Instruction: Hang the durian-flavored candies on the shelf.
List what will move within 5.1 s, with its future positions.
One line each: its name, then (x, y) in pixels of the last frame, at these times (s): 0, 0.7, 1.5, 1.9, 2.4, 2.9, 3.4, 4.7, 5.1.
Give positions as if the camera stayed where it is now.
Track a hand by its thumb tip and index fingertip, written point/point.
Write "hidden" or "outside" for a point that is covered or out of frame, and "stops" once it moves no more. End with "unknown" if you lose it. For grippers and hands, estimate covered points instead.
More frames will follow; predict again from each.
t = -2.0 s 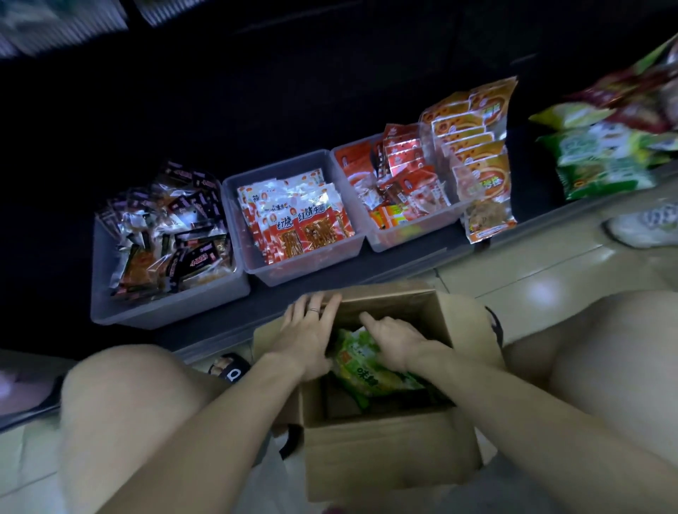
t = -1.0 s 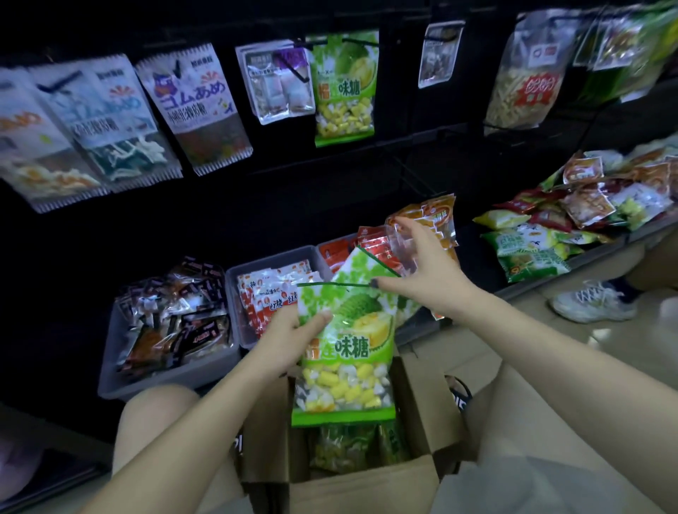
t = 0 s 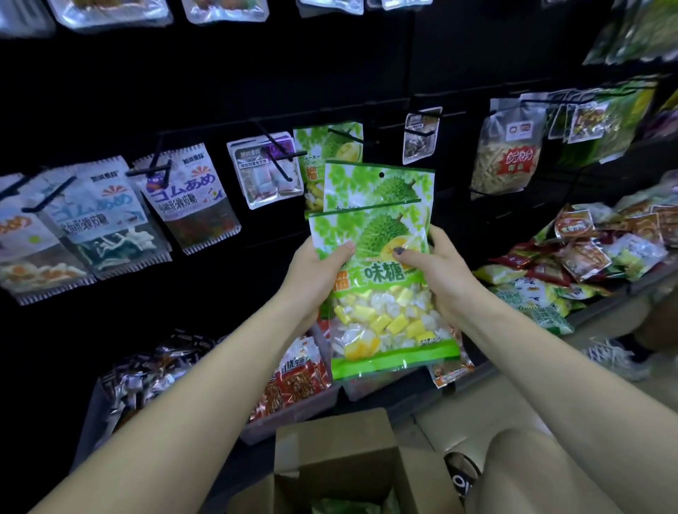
green durian candy bag: (377, 196) (382, 152) (378, 149) (362, 146) (335, 143) (332, 146) (319, 145) stops
green durian candy bag: (383, 290) (389, 253) (391, 246) (376, 235) (352, 214) (349, 217) (355, 231) (384, 224) (382, 209)
left hand: (353, 240)/(350, 230) (357, 206)/(357, 202) (356, 202)/(355, 202) (337, 194)/(339, 199) (313, 171)/(306, 186) (302, 185)/(307, 195) (308, 196)/(308, 197) (353, 178)/(338, 197) (347, 163)/(332, 178)
right hand: (391, 252)/(405, 226) (392, 215)/(405, 178) (387, 206)/(404, 179) (371, 197)/(388, 175) (351, 182)/(371, 161) (349, 189)/(365, 170) (371, 205)/(370, 187) (404, 177)/(402, 190) (397, 157)/(401, 165)

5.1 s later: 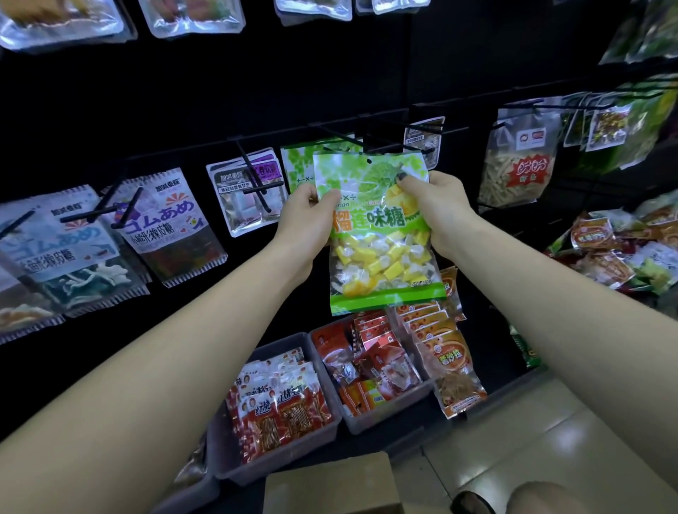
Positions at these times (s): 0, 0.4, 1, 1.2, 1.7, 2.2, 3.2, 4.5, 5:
green durian candy bag: (379, 233) (370, 233) (363, 225) (362, 225) (339, 199) (320, 187) (310, 207) stops
left hand: (335, 186)/(320, 204) (337, 194)/(318, 212) (330, 192)/(313, 210) (329, 193)/(312, 210) (311, 188)/(305, 202) (290, 177)/(289, 184) outside/(300, 505) outside/(299, 496) outside/(303, 470)
right hand: (392, 178)/(398, 186) (394, 188)/(402, 194) (392, 188)/(396, 192) (391, 189)/(396, 194) (366, 169)/(373, 177) (347, 164)/(354, 172) outside outside outside

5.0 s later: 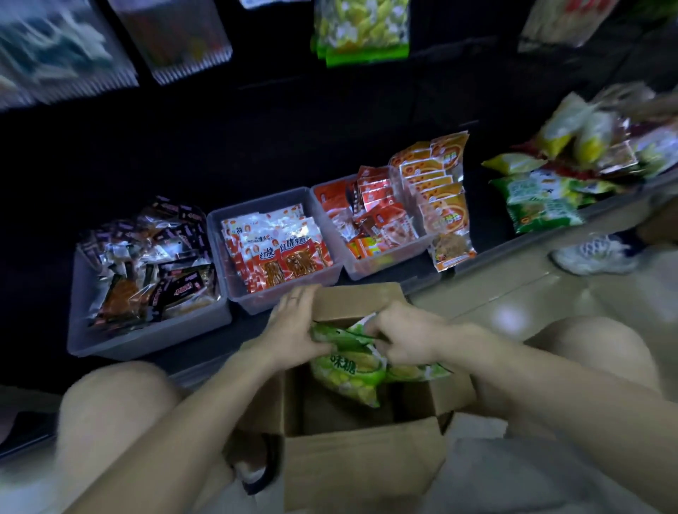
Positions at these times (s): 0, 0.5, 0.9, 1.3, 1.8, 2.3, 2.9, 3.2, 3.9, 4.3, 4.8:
green durian candy bag: (411, 366) (467, 305) (480, 241) (435, 137) (472, 18) outside outside outside outside outside outside
green durian candy bag: (350, 366) (390, 316) (384, 272) (371, 204) (408, 143) (428, 71) (429, 55) (430, 50) (418, 52) (393, 40) (377, 38)
left hand: (338, 349)/(321, 286) (365, 285)/(356, 245) (384, 220)/(386, 224) (352, 146)/(345, 145) (413, 72)/(391, 39) outside outside outside outside outside outside
right hand: (382, 343)/(386, 346) (419, 258)/(426, 265) (414, 200)/(415, 205) (454, 137)/(474, 118) (437, 105)/(453, 69) (456, 21)/outside outside outside outside outside outside

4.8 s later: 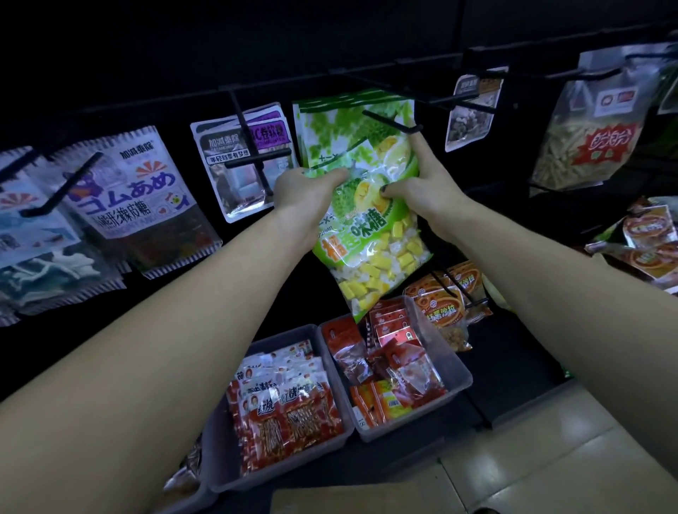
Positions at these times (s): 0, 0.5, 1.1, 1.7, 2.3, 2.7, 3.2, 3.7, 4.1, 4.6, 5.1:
green durian candy bag: (358, 140) (318, 140) (318, 140) (318, 140) (318, 140) (318, 140) (318, 140) (318, 140) (318, 140) hidden hidden
green durian candy bag: (368, 226) (331, 292) (421, 255) (420, 217) (414, 216) (418, 217) (417, 216) (409, 215) (405, 213) (376, 182) (369, 180)
left hand: (348, 160)/(308, 169) (357, 235)/(319, 233) (368, 235)/(355, 239) (376, 162)/(352, 175) (358, 170)/(332, 191) (372, 174)/(347, 195) (372, 170)/(345, 193) (356, 170)/(326, 194) (356, 173)/(330, 195) (322, 156)/(313, 177) (310, 218)/(306, 210)
right hand: (382, 197)/(396, 127) (359, 284)/(379, 232) (460, 251)/(452, 237) (453, 197)/(452, 192) (443, 199)/(444, 193) (445, 206)/(449, 204) (446, 206)/(446, 198) (441, 206)/(440, 197) (430, 197)/(431, 193) (398, 166)/(401, 166) (419, 210)/(442, 214)

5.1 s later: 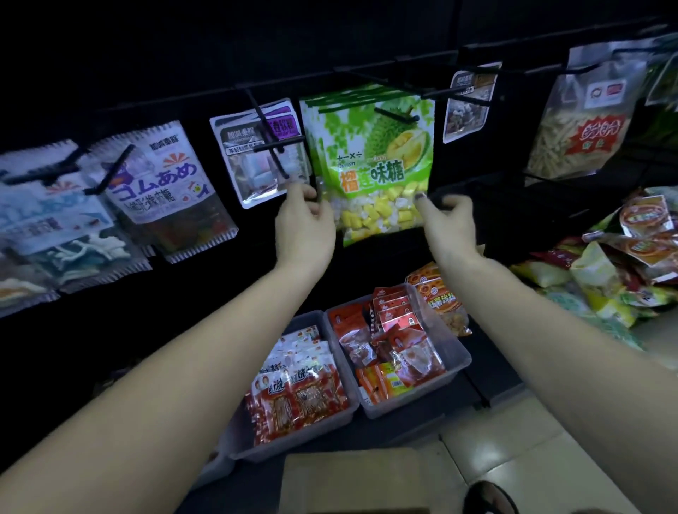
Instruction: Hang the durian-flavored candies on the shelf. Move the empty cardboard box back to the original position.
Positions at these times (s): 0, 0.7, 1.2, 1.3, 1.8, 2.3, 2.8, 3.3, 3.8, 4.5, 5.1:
open brown cardboard box: (354, 484) outside outside outside outside outside outside hidden hidden hidden outside
left hand: (320, 202)/(316, 195) outside outside outside outside outside unknown
right hand: (418, 194)/(440, 199) outside outside outside outside outside unknown

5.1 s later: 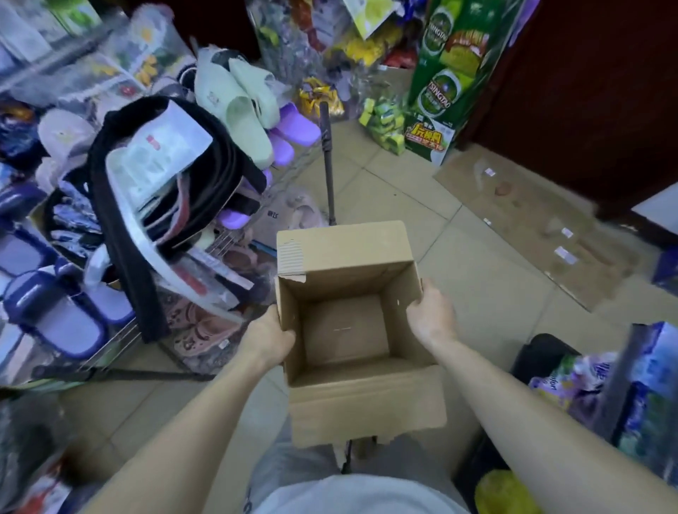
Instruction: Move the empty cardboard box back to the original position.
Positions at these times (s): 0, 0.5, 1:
open brown cardboard box: (352, 331) (364, 230) (356, 244)
left hand: (287, 335)/(286, 321) (318, 245)/(317, 241) (328, 259)/(328, 270)
right hand: (420, 306)/(414, 295) (409, 201)/(403, 194) (377, 212)/(370, 210)

